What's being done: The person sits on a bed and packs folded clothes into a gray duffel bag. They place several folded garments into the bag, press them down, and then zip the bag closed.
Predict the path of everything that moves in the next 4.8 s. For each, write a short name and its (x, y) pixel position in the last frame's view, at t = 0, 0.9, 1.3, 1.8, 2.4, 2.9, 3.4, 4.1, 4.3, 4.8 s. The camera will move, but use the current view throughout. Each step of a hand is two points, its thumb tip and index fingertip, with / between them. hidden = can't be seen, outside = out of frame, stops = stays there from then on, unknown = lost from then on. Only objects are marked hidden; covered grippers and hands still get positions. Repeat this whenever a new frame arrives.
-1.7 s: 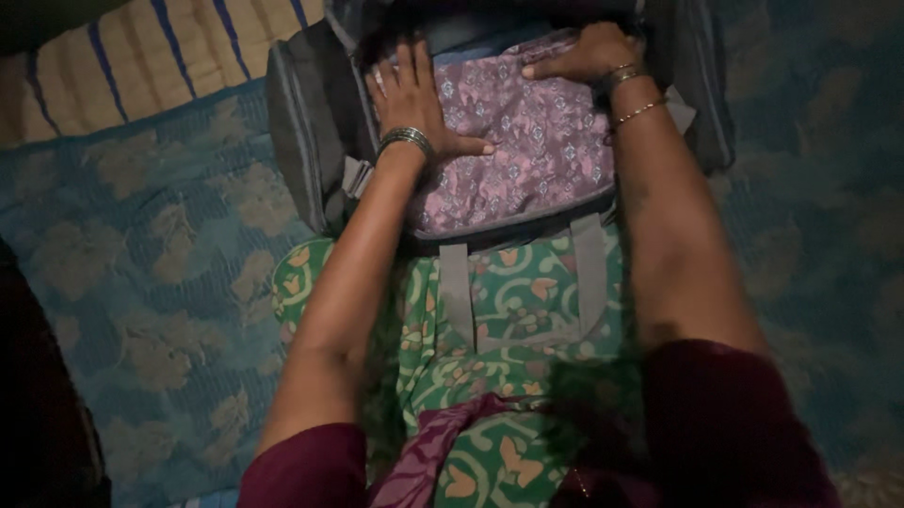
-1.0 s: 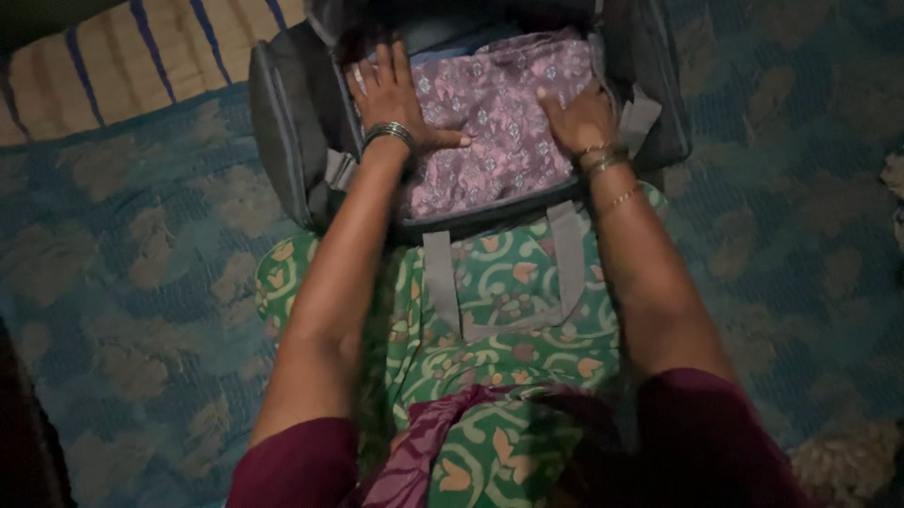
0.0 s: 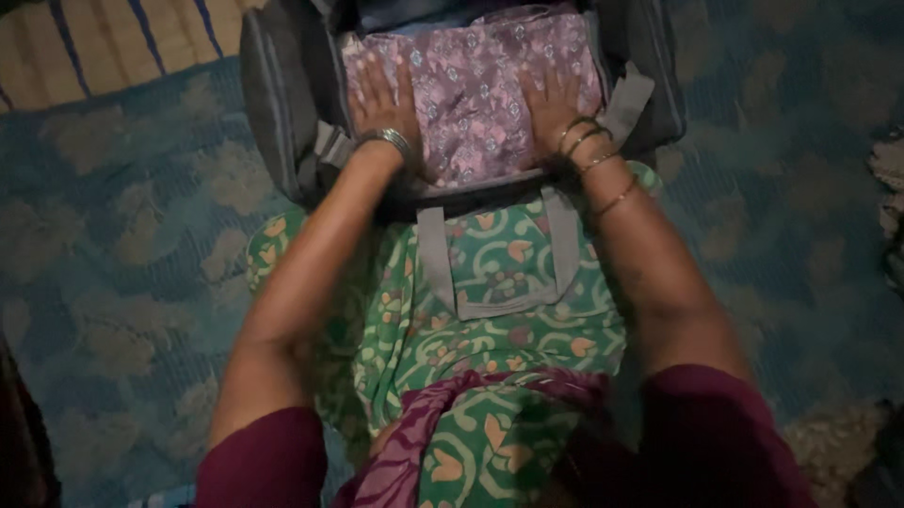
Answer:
gray duffel bag: (463, 92) (463, 92) (463, 92) (456, 81) (461, 79) (468, 74) (478, 77) (473, 90) (472, 93) (466, 92)
left hand: (431, 161)/(394, 61) (406, 127)/(387, 51) (388, 134)/(368, 45) (355, 139)/(322, 116) (364, 136)/(338, 114) outside (346, 79)/(346, 47) (379, 182)/(378, 165) (379, 182)/(378, 171) (391, 200)/(395, 193)
right hand: (519, 164)/(530, 65) (519, 148)/(505, 75) (412, 138)/(388, 90) (412, 171)/(385, 86) (388, 170)/(360, 112) (389, 180)/(360, 122) (385, 178)/(366, 125) (527, 202)/(522, 175) (588, 174)/(588, 152) (632, 143)/(622, 133)

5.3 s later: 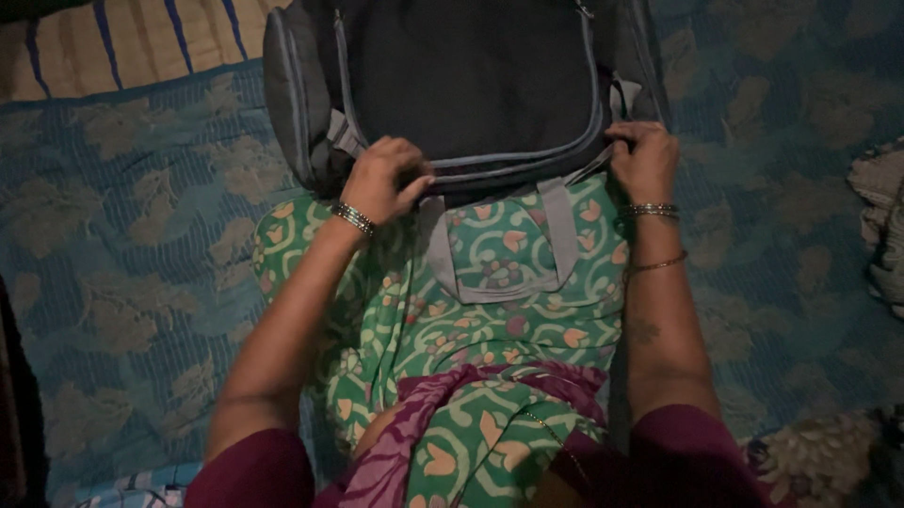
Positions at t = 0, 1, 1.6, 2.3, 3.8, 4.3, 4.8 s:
gray duffel bag: (466, 85) (448, 80) (445, 84) (448, 85) (445, 76) (448, 81) (453, 83)
right hand: (620, 139)/(611, 129) (586, 8)/outside (587, 6)/(592, 5) (588, 5)/(593, 9) unknown

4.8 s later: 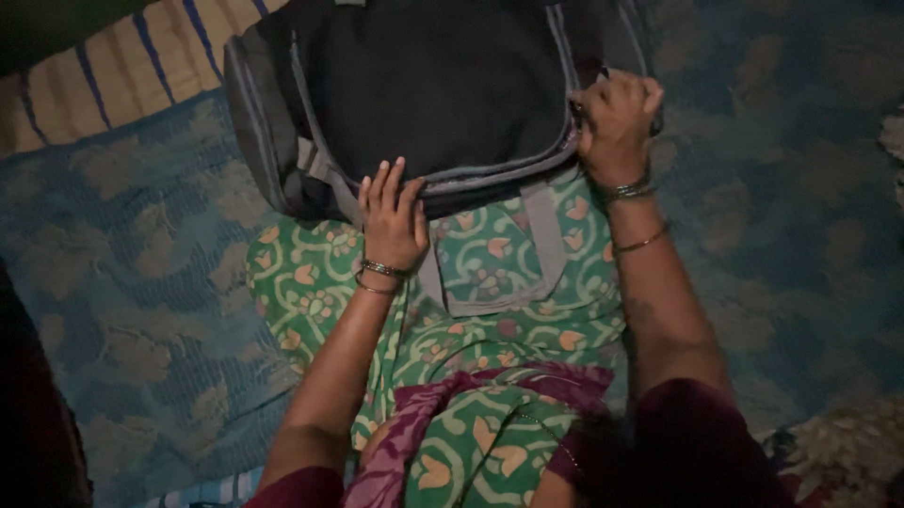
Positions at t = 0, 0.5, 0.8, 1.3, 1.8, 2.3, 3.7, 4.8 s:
gray duffel bag: (438, 90) (442, 93) (438, 99) (447, 103) (448, 103) (444, 103) (442, 107) (441, 109)
left hand: (417, 205)/(419, 179) (418, 205)/(418, 180) (421, 206)/(421, 182) (477, 224)/(485, 207) (536, 206)/(537, 189) (579, 156)/(577, 173) (565, 154)/(564, 151) (566, 161)/(562, 153)
right hand: (586, 108)/(579, 99) (594, 107)/(593, 101) (596, 139)/(597, 135) (591, 161)/(591, 157) (583, 165)/(587, 160) (586, 167)/(585, 153) (596, 141)/(607, 144) (591, 130)/(591, 132)

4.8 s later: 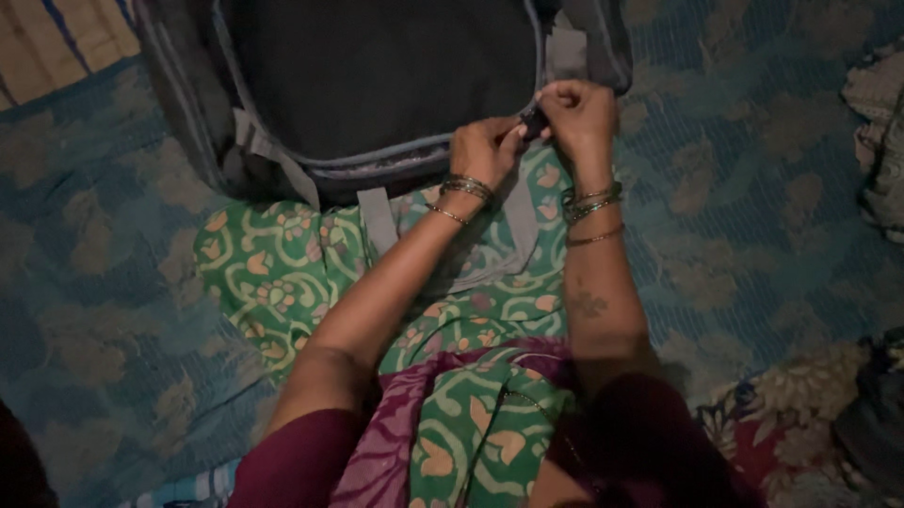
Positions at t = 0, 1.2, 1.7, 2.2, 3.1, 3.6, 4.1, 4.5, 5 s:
left hand: (520, 127)/(515, 118) (528, 130)/(519, 129) (524, 131)/(513, 136) (506, 145)/(494, 148) (498, 131)/(487, 137) (501, 135)/(487, 141) (480, 146)/(473, 150) (478, 150)/(473, 146) (449, 137)/(442, 144)
right hand: (543, 92)/(543, 94) (533, 89)/(545, 104) (540, 89)/(550, 106) (544, 82)/(554, 105) (502, 106)/(520, 121) (516, 102)/(526, 126) (499, 105)/(508, 137) (491, 111)/(493, 143) (550, 91)/(534, 117)

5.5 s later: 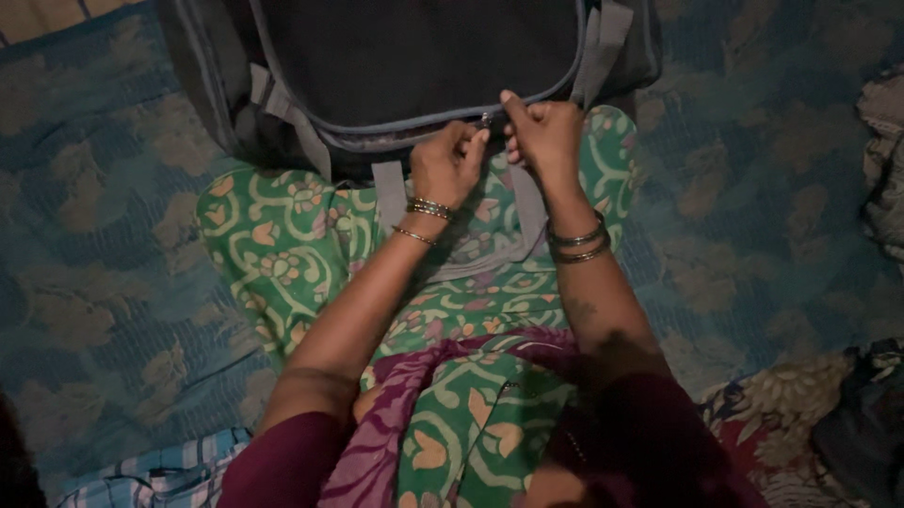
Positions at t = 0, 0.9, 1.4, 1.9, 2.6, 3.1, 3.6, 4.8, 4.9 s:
left hand: (485, 133)/(475, 136) (467, 133)/(459, 138) (477, 141)/(472, 142) (481, 132)/(464, 142) (468, 132)/(459, 144) (449, 140)/(438, 150) (438, 135)/(426, 144) (446, 141)/(434, 153) (444, 141)/(432, 153)
right hand: (507, 93)/(510, 133) (514, 93)/(505, 121) (485, 100)/(481, 132) (490, 102)/(483, 134) (492, 102)/(482, 130) (490, 101)/(478, 130) (488, 112)/(480, 134) (476, 107)/(466, 129) (477, 107)/(467, 130)

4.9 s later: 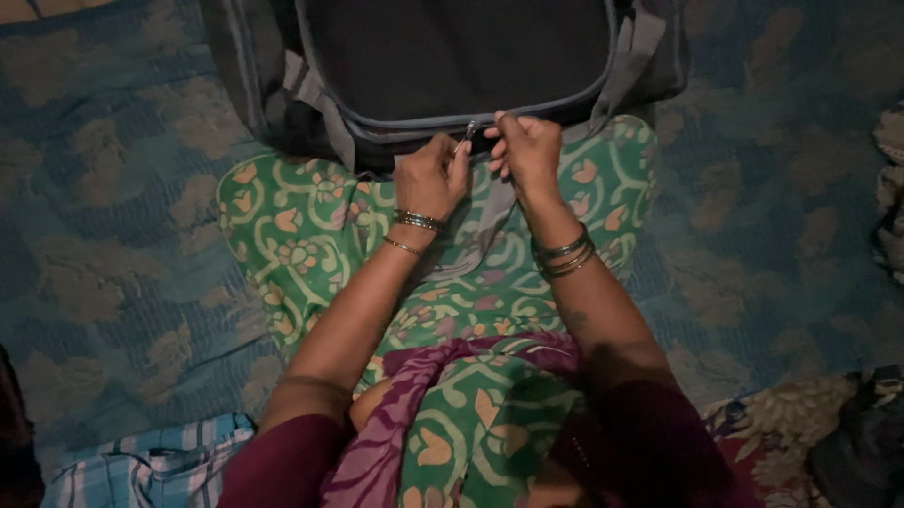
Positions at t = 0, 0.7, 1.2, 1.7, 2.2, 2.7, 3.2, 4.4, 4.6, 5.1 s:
left hand: (469, 143)/(454, 154) (430, 145)/(420, 159) (438, 148)/(429, 161) (425, 148)/(414, 160) (406, 145)/(396, 158) (419, 141)/(411, 142) (416, 146)/(412, 145) (373, 140)/(368, 144) (357, 139)/(349, 141) (338, 118)/(316, 83)
right hand: (502, 111)/(490, 133) (499, 110)/(487, 133) (458, 109)/(449, 138) (463, 115)/(449, 137) (462, 114)/(449, 135) (460, 112)/(446, 135) (434, 112)/(428, 139) stops

